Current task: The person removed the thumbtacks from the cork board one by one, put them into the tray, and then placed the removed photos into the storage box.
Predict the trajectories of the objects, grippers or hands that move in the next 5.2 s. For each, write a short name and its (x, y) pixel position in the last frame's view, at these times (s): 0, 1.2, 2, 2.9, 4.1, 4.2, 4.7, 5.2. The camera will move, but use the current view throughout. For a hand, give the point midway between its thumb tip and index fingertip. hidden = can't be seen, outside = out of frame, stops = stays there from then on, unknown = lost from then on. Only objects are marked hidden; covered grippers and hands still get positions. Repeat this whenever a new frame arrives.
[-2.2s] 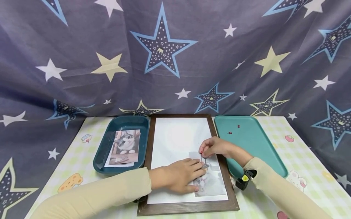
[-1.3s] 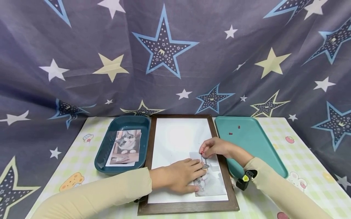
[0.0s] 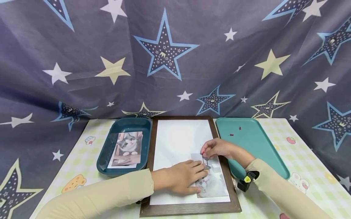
red thumbtack: (202, 153) (203, 152) (203, 152) (203, 152) (204, 152) (204, 152) (205, 150) (207, 145)
right hand: (198, 155) (198, 153) (198, 153) (197, 152) (198, 150) (198, 149) (201, 147) (204, 142)

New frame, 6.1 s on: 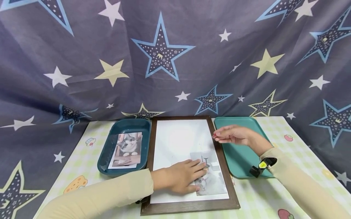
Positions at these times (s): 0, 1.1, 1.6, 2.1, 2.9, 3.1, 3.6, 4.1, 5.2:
red thumbtack: (214, 136) (232, 127) (237, 127) (239, 127) (240, 129) (240, 130) (237, 131) stops
right hand: (211, 135) (228, 125) (233, 124) (235, 125) (235, 128) (235, 128) (233, 129) stops

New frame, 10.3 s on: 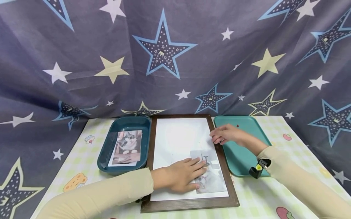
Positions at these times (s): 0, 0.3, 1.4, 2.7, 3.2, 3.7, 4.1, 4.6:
right hand: (207, 133) (206, 137) (203, 144) (211, 156) stops

